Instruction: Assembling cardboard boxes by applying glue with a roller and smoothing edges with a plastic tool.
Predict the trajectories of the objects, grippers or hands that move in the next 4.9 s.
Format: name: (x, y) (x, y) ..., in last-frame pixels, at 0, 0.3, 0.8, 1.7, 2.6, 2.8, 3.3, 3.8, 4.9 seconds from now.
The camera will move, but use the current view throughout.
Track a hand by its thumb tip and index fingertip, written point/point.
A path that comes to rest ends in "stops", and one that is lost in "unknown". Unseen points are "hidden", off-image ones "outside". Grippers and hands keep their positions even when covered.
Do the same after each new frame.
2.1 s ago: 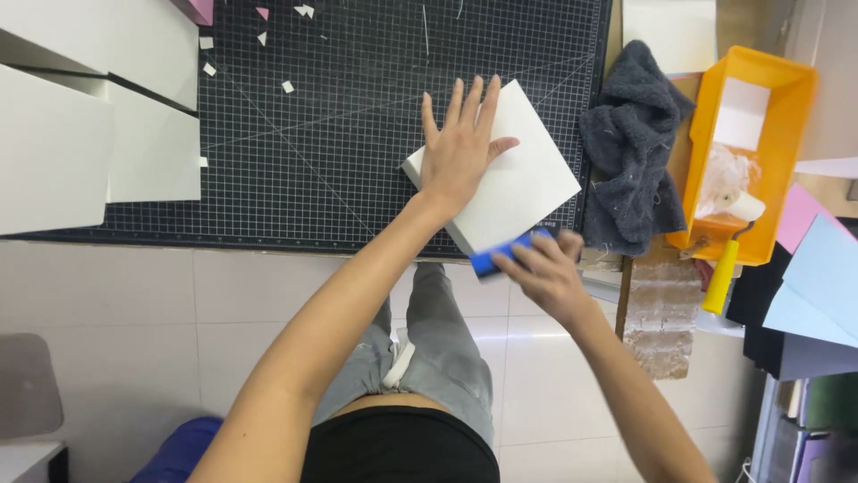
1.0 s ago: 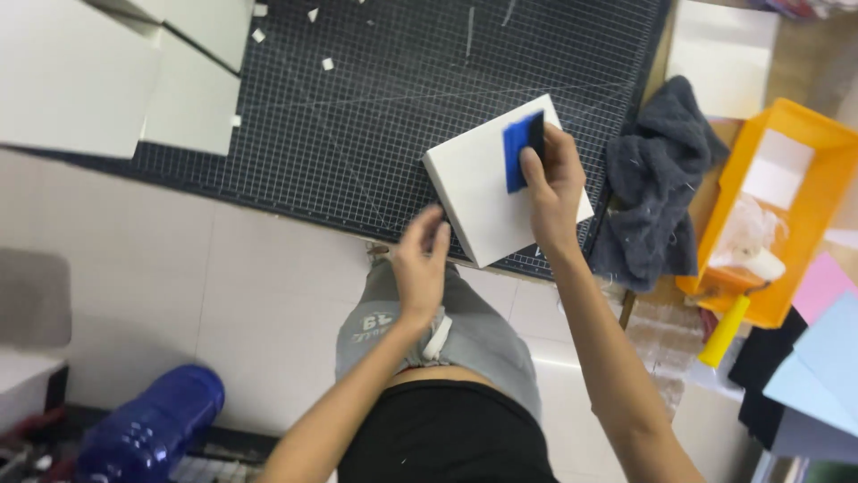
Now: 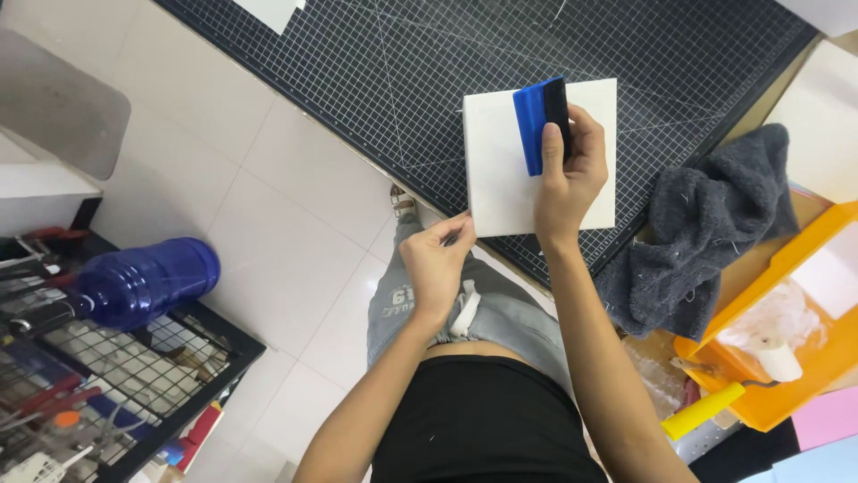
white covered cardboard box: (540, 157) (538, 158) (539, 159) (534, 134) (538, 138) (539, 139) (542, 142) (544, 147) (545, 150)
blue plastic scraper: (542, 125) (544, 123) (598, 262) (561, 93) (554, 88) (554, 87) (553, 87) (552, 90) (496, 192)
left hand: (475, 221)/(473, 216) (477, 242)/(476, 236) (458, 132)/(442, 104) (469, 67)/(473, 67) (469, 102)/(471, 105) (469, 117)/(472, 120) (468, 160)/(468, 157) (466, 198)/(465, 197) (513, 221)/(448, 123)
right hand: (553, 122)/(566, 105) (557, 122)/(569, 108) (609, 226)/(569, 247) (591, 87)/(565, 63) (573, 83)/(547, 61) (574, 84)/(548, 62) (570, 88)/(545, 65) (569, 97)/(549, 70) (499, 190)/(497, 175)

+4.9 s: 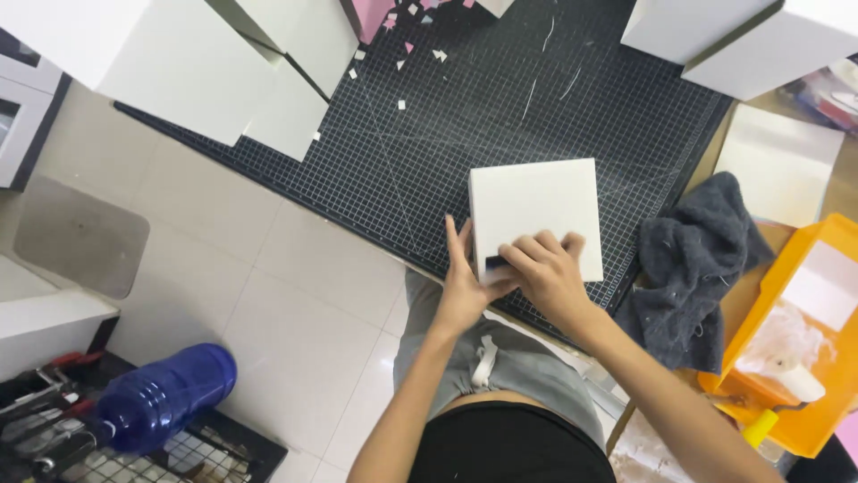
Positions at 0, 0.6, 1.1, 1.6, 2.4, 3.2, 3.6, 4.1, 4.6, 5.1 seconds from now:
white covered cardboard box: (535, 221) (533, 216) (541, 227) (543, 219) (545, 217) (539, 224) (535, 217) (512, 192) (500, 193) (501, 192)
blue plastic scraper: (501, 263) (492, 212) (594, 162) (534, 183) (641, 220) (562, 311) (570, 302) (630, 218) (583, 143) (607, 118)
left hand: (521, 286)/(450, 213) (472, 163)/(438, 128) (487, 184)/(458, 126) (485, 177)/(463, 116) (486, 177)/(471, 118) (507, 143)/(514, 139) (506, 136)/(506, 145) (467, 143)/(460, 116) (540, 205)/(538, 169) (538, 201)/(535, 175)
right hand: (503, 261)/(500, 248) (508, 212)/(507, 184) (576, 177)/(594, 148) (549, 202)/(547, 176) (642, 242)/(651, 218) (600, 294)/(570, 275) (590, 267)/(570, 253) (618, 224)/(641, 200) (586, 180)/(588, 132) (621, 170)/(584, 131)

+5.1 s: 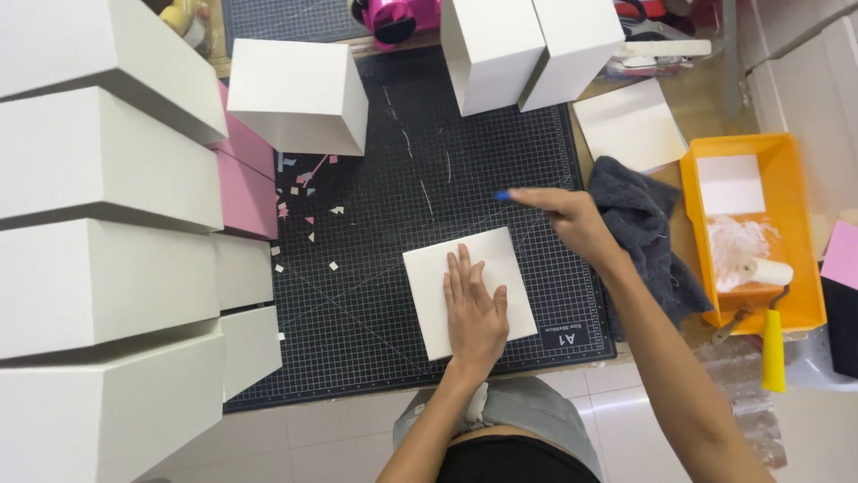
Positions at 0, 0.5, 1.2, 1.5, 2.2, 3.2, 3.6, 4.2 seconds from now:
white covered cardboard box: (469, 293) (470, 289) (470, 293) (472, 290) (473, 282) (407, 58) (431, 46) (431, 46)
blue plastic scraper: (507, 196) (512, 223) (396, 257) (397, 323) (482, 194) (569, 295) (606, 295) (621, 297)
white box with bare brown panel: (298, 97) (298, 97) (298, 97) (298, 97) (298, 97) (298, 97) (301, 83) (377, 198)
left hand: (502, 286)/(485, 264) (499, 283)/(485, 262) (514, 286)/(479, 256) (523, 293)/(479, 257) (485, 284)/(472, 260) (371, 41)/(346, 31) (334, 78)/(301, 105) (351, 259)/(346, 229)
right hand: (544, 223)/(498, 215) (522, 241)/(507, 205) (428, 242)/(401, 271) (429, 284)/(412, 308) (492, 234)/(473, 215) (552, 294)/(546, 296) (599, 307)/(626, 283) (684, 315)/(708, 304)

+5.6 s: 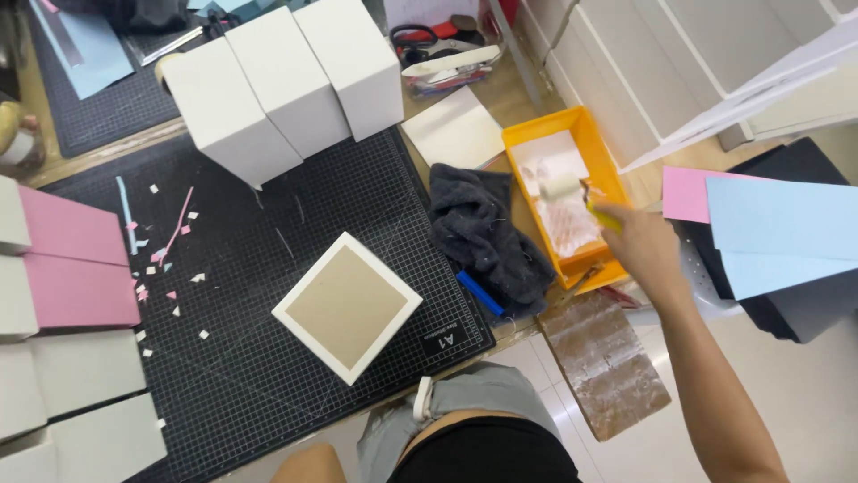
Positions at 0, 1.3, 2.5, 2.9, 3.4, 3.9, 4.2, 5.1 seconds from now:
glue roller with yellow handle: (591, 208) (609, 235) (297, 318) (331, 304) (379, 306) (340, 264) (335, 265) (329, 346)
left hand: (221, 442)/(217, 431) outside (407, 398)/(401, 387) (417, 409)/(406, 385) (431, 422)/(401, 385) (419, 412)/(400, 385) (414, 411)/(399, 388) (402, 412)/(395, 390)
right hand: (601, 234)/(594, 213) (622, 241)/(606, 222) (328, 346)/(324, 325) (359, 332)/(355, 314) (388, 313)/(385, 293) (362, 284)/(358, 267) (362, 289)/(357, 268) (340, 360)/(337, 340)

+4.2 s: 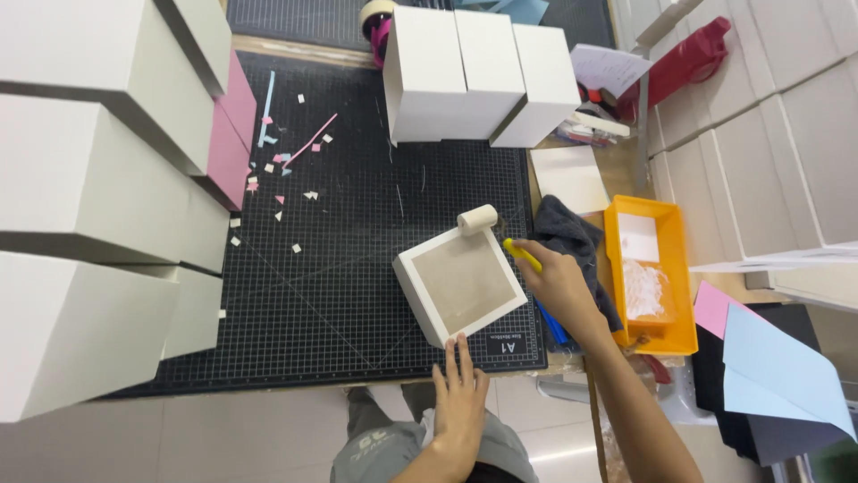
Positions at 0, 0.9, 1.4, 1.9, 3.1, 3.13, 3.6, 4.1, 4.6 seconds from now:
glue roller with yellow handle: (505, 241) (478, 308) (451, 296) (484, 362) (511, 297) (499, 306) (489, 304) (533, 277) (552, 322)
left hand: (476, 400)/(470, 374) (468, 396)/(467, 374) (432, 373)/(435, 355) (387, 293)/(417, 268) (402, 294)/(421, 273) (402, 295)/(421, 274) (401, 298)/(420, 272) (398, 290)/(420, 269) (399, 290)/(420, 268)
right hand: (525, 272)/(519, 253) (486, 324)/(479, 306) (466, 338)/(458, 312) (491, 396)/(484, 361) (541, 294)/(528, 295) (526, 304)/(513, 305) (524, 298)/(514, 298) (550, 307)/(541, 285) (563, 346)/(551, 323)

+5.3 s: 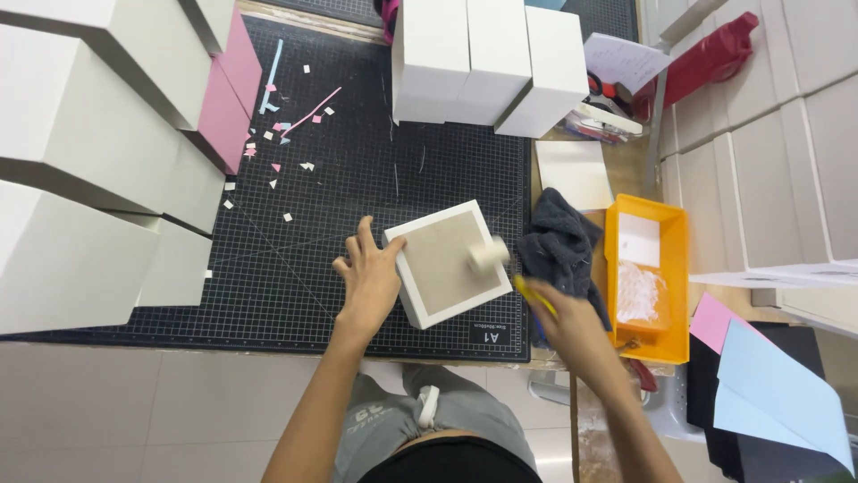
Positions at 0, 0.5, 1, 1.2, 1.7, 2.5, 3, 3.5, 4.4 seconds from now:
glue roller with yellow handle: (516, 279) (500, 309) (443, 258) (465, 321) (533, 328) (657, 309) stops
white square paper sheet: (574, 174) (574, 174) (574, 174) (574, 174) (574, 174) (568, 178) (572, 171) (626, 150) (489, 253)
left hand: (384, 262)/(403, 246) (381, 264)/(403, 244) (377, 309)/(382, 272) (394, 330)/(381, 293) (366, 313)/(348, 290) (558, 299)/(555, 293) (553, 313)/(566, 304) (566, 285)/(569, 273) (432, 270)/(435, 264)
right hand: (527, 301)/(518, 282) (501, 323)/(497, 309) (455, 292)/(449, 274) (468, 343)/(463, 320) (562, 358)/(556, 338) (567, 171)/(609, 158) (571, 167)/(606, 149) (655, 152)/(659, 148) (530, 231)/(525, 225)

